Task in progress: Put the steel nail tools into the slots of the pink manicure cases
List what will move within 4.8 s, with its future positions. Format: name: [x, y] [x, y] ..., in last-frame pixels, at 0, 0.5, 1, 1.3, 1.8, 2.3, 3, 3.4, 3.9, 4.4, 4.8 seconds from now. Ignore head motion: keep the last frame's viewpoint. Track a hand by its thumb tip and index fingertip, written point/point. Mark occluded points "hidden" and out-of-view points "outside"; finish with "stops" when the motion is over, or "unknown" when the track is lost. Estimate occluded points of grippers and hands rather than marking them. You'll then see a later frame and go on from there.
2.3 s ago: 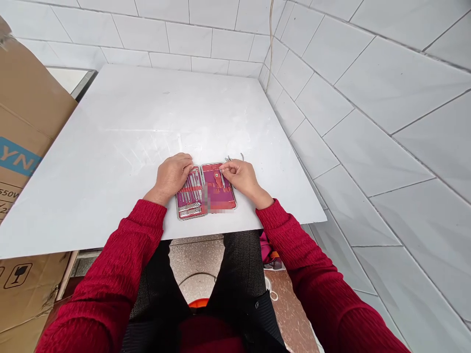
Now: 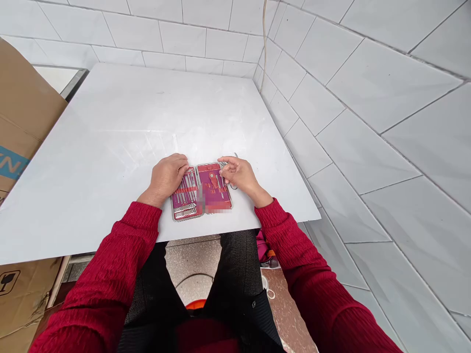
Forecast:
slim steel nail tool: [222, 176] [222, 177] [222, 177] [222, 176] [220, 180] [222, 183] [223, 189] hidden hidden hidden hidden
right hand: [219, 173]/[216, 163] [218, 173]/[215, 164] [219, 172]/[215, 163] [219, 173]/[214, 166] [220, 175]/[214, 172] [222, 173]/[215, 171] [220, 177]/[217, 181] [238, 161]/[232, 160] [233, 169]/[235, 171] [240, 168]/[238, 173] [241, 166]/[238, 168]

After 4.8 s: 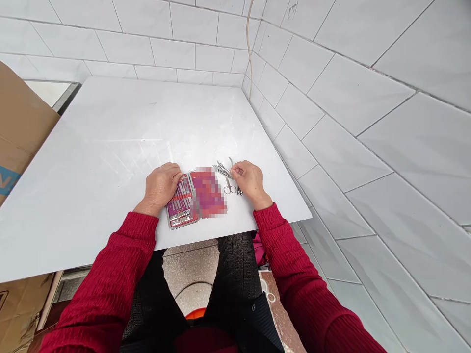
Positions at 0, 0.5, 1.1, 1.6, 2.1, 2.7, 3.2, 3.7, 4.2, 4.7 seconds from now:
steel tweezers: [225, 171] [226, 171] [225, 171] [220, 170] [216, 178] [217, 177] [217, 184] [217, 188] hidden hidden
right hand: [234, 172]/[232, 174] [230, 177]/[230, 179] [227, 174]/[224, 172] [221, 167]/[224, 174] [212, 175]/[219, 180] [209, 179]/[208, 171] [211, 174]/[211, 180] [210, 176]/[211, 183] [225, 164]/[224, 164] [232, 165]/[234, 168]

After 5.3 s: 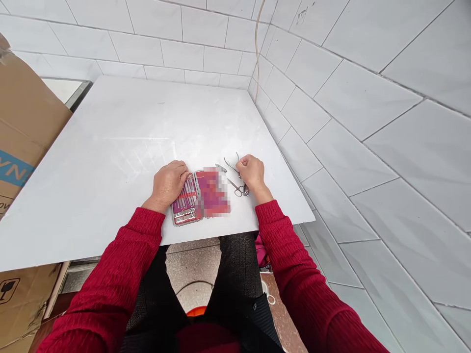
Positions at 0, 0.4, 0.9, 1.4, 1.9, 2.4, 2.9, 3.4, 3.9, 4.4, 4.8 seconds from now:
steel cuticle nipper: [235, 167] [230, 167] [218, 165] [209, 169] [215, 168] [212, 168] [212, 169] [212, 168] [212, 178] [209, 186] [209, 186]
left hand: [186, 172]/[189, 175] [206, 182]/[215, 180] [211, 180]/[212, 186] [211, 181]/[213, 184] [211, 180]/[214, 182] [210, 181]/[216, 182] [213, 182]/[214, 184] [212, 182]/[214, 184] [211, 181]/[212, 181] [205, 175]/[206, 173] [203, 176]/[202, 178]
right hand: [240, 165]/[238, 165] [233, 167]/[231, 155] [222, 168]/[217, 152] [215, 171]/[210, 159] [217, 169]/[212, 159] [217, 169]/[212, 158] [217, 168]/[212, 159] [217, 165]/[213, 157] [214, 168]/[210, 167] [220, 163]/[217, 165] [224, 166]/[224, 170]

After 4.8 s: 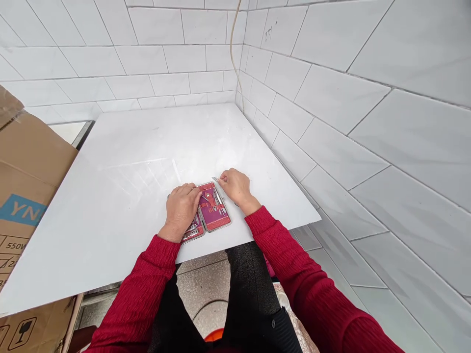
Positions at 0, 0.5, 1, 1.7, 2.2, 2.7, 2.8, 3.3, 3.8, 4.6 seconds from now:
small steel slanted clipper: [216, 180] [216, 183] [216, 184] [216, 181] [209, 184] [203, 188] [202, 188] [203, 192] [204, 200] [204, 200]
left hand: [200, 192]/[200, 193] [200, 194]/[201, 195] [199, 196]/[201, 199] [198, 197]/[201, 201] [198, 196]/[200, 201] [197, 196]/[202, 201] [198, 197]/[202, 201] [198, 196]/[202, 199] [197, 195]/[202, 196] [182, 197]/[186, 198]
right hand: [220, 179]/[222, 182] [224, 183]/[223, 187] [223, 186]/[220, 190] [220, 183]/[220, 183] [216, 186]/[213, 188] [210, 188]/[207, 190] [210, 188]/[207, 190] [204, 186]/[205, 191] [245, 192]/[249, 195] [245, 200]/[247, 205]

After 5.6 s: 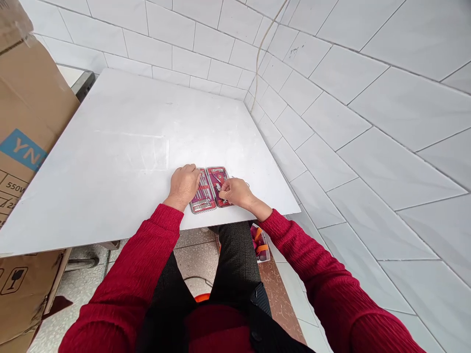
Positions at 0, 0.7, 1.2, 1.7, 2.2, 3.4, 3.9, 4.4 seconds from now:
small steel scissors: [244, 184] [244, 184] [241, 186] [233, 202] [230, 204] [224, 196] stops
left hand: [198, 174]/[200, 178] [198, 174]/[200, 177] [199, 174]/[200, 176] [198, 174]/[199, 178] [199, 174]/[199, 177] [198, 173]/[201, 174] [234, 233]/[234, 227] [244, 257]/[236, 261]
right hand: [221, 194]/[222, 197] [238, 183]/[237, 183] [245, 189]/[247, 194] [239, 208]/[239, 211] [234, 210]/[237, 213] [224, 197]/[226, 201] [211, 214]/[219, 221] [220, 219]/[222, 236]

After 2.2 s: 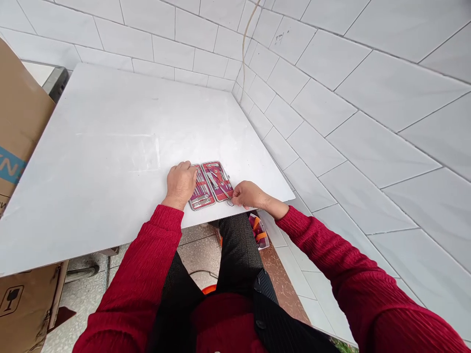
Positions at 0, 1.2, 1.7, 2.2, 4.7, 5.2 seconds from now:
small steel scissors: [229, 198] [222, 191] stops
left hand: [195, 171]/[195, 174] [194, 170]/[197, 171] [236, 226]/[236, 220] [248, 247]/[240, 253] [258, 297]/[249, 300] [258, 244]/[247, 248]
right hand: [234, 203]/[236, 206] [222, 191]/[224, 195] [214, 210]/[221, 216] [222, 214]/[224, 230] [222, 291]/[222, 304] [223, 225]/[208, 231]

